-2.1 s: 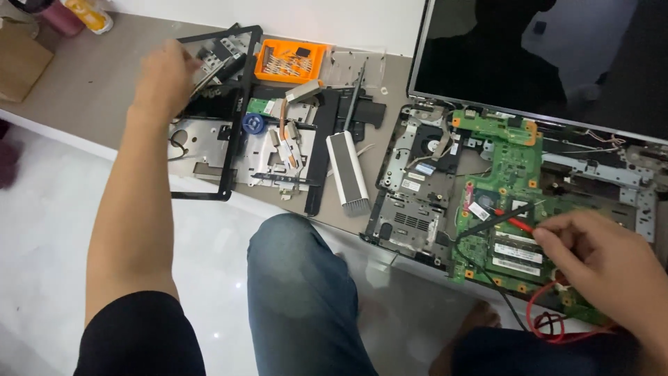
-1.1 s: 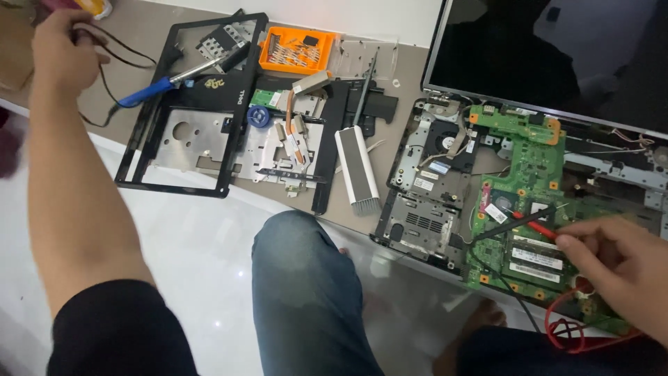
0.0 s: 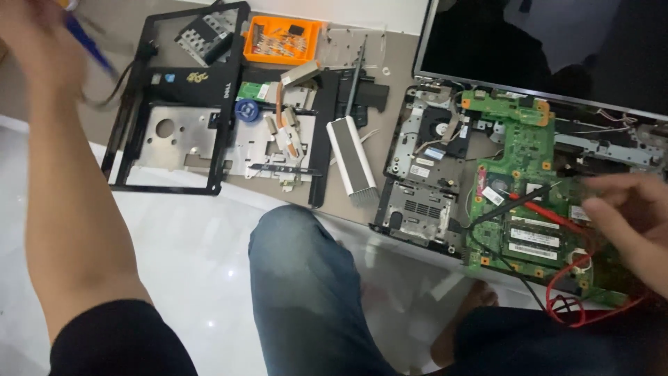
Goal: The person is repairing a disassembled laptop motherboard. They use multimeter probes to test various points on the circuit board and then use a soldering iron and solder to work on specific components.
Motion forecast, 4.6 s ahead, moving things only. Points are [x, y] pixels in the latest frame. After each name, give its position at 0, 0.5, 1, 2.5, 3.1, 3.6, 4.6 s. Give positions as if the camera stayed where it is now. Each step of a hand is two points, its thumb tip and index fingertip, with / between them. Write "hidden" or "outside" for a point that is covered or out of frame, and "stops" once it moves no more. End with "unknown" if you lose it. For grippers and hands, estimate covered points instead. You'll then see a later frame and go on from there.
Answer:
blue-handled soldering iron: [83, 40] hidden hidden outside outside outside [39, 27]
right hand: [582, 205]/[584, 186] [570, 204]/[583, 168] [561, 211]/[571, 178] [556, 225]/[559, 198] [554, 224]/[557, 198] [554, 219]/[563, 186] [553, 213]/[564, 183]

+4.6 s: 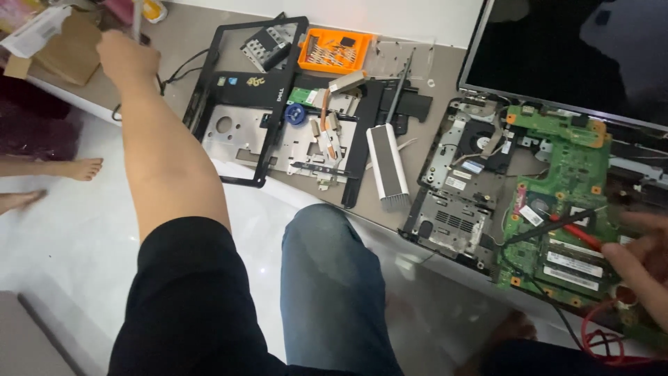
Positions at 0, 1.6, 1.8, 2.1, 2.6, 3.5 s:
blue-handled soldering iron: [137, 37] [64, 57] [105, 82] [124, 39] [118, 25] [110, 26]
left hand: [151, 41]/[132, 46] [64, 48]/[51, 36] [90, 52]/[88, 54] [130, 8]/outside outside [107, 12]/[94, 7]
right hand: [605, 246]/[621, 214] [599, 237]/[618, 204] [622, 237]/[643, 197] [656, 234]/outside [650, 232]/outside [645, 234]/outside

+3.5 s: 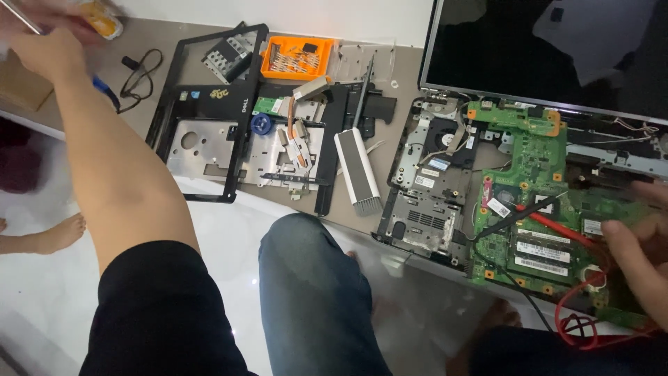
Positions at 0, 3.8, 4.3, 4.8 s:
blue-handled soldering iron: [57, 50] [272, 123] [315, 142] [358, 145]
small blue solder spool: [261, 124] hidden [334, 154] [369, 155]
left hand: [53, 36]/[38, 31] [273, 136]/[267, 116] [327, 160]/[321, 147] [366, 160]/[350, 143]

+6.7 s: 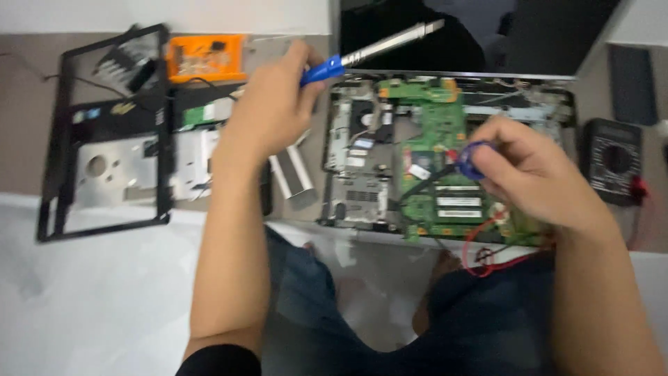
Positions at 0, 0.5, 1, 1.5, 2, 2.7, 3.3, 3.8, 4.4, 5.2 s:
blue-handled soldering iron: [350, 61] [353, 73] [329, 68] [316, 64] [336, 78] [378, 103] [369, 102] [369, 101] [364, 89] [350, 65]
small blue solder spool: [475, 160] [517, 146] [406, 131] [337, 104] [341, 117] [376, 135] [377, 140] [384, 138] [390, 121] [446, 127]
left hand: [320, 83]/[316, 69] [327, 97]/[324, 82] [313, 86]/[293, 112] [328, 108]/[318, 118] [338, 119]/[307, 139] [370, 138]/[332, 148] [371, 138]/[344, 152] [371, 138]/[335, 155] [376, 122]/[359, 138] [325, 87]/[323, 72]
right hand: [474, 155]/[471, 164] [525, 141]/[498, 132] [415, 140]/[415, 116] [342, 109]/[350, 99] [352, 119]/[355, 112] [412, 112]/[399, 123] [397, 117]/[397, 126] [412, 112]/[415, 125] [395, 120]/[380, 115] [455, 110]/[432, 114]

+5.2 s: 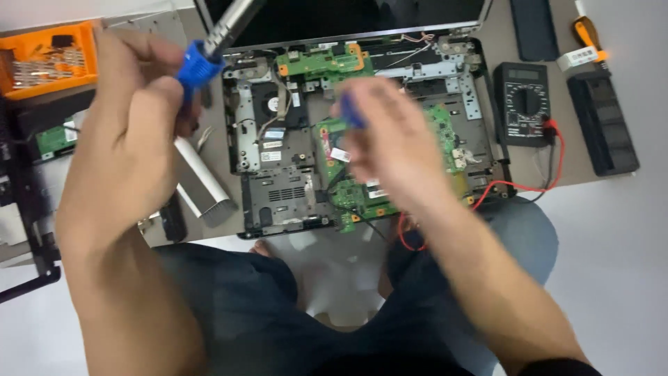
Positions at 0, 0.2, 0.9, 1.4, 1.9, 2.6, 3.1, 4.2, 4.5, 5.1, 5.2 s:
blue-handled soldering iron: [211, 52] [207, 36] [263, 57] [288, 73] [300, 80] [300, 80] [302, 82] [299, 80] [297, 80] [262, 51] [262, 51]
small blue solder spool: [352, 110] [474, 60] [440, 156] [449, 99] [437, 97] [436, 96] [437, 96] [437, 97] [438, 96] [436, 123] [446, 124]
left hand: [182, 89]/[179, 67] [181, 73]/[191, 64] [225, 78]/[227, 56] [245, 88]/[250, 64] [261, 94]/[264, 72] [262, 92]/[266, 71] [261, 93]/[266, 73] [260, 92]/[264, 72] [259, 91]/[264, 73] [232, 79]/[225, 69] [229, 80]/[226, 70]
right hand: [359, 86]/[337, 94] [468, 38]/[457, 44] [410, 157]/[418, 163] [425, 96]/[435, 99] [415, 91]/[422, 95] [411, 92]/[419, 92] [413, 91]/[420, 92] [412, 93]/[420, 92] [413, 92]/[421, 91] [399, 131]/[410, 127] [403, 121]/[413, 122]

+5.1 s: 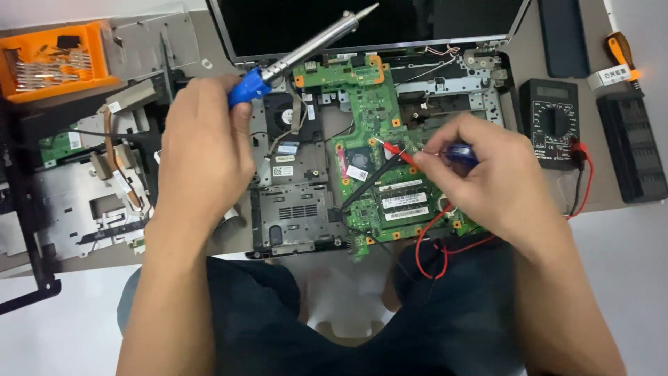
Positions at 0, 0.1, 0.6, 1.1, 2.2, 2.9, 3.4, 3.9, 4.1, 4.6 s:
blue-handled soldering iron: [277, 72] [277, 72] [264, 70] [258, 74] [249, 67] [256, 70] [255, 70] [254, 69] [251, 64] [249, 61]
small blue solder spool: [461, 156] [472, 157] [436, 150] [401, 143] [432, 165] outside outside outside outside [530, 92]
red and black multimeter probes: [402, 156] [402, 156] [390, 156] [364, 168] [395, 166] [652, 105] [582, 118] [572, 115] [572, 115] hidden
left hand: [244, 102]/[236, 89] [241, 103]/[238, 91] [226, 105]/[227, 87] [221, 108]/[220, 96] [210, 105]/[209, 99] [218, 108]/[217, 88] [214, 106]/[215, 96] [214, 107]/[216, 91] [211, 103]/[212, 89] [214, 94]/[211, 80]
right hand: [420, 160]/[432, 157] [425, 150]/[435, 151] [376, 162]/[413, 168] [371, 147]/[372, 159] [402, 180]/[421, 168] [634, 99]/[661, 110] [573, 119]/[606, 123] [647, 100]/[660, 103] [663, 108]/outside [475, 92]/[485, 95]

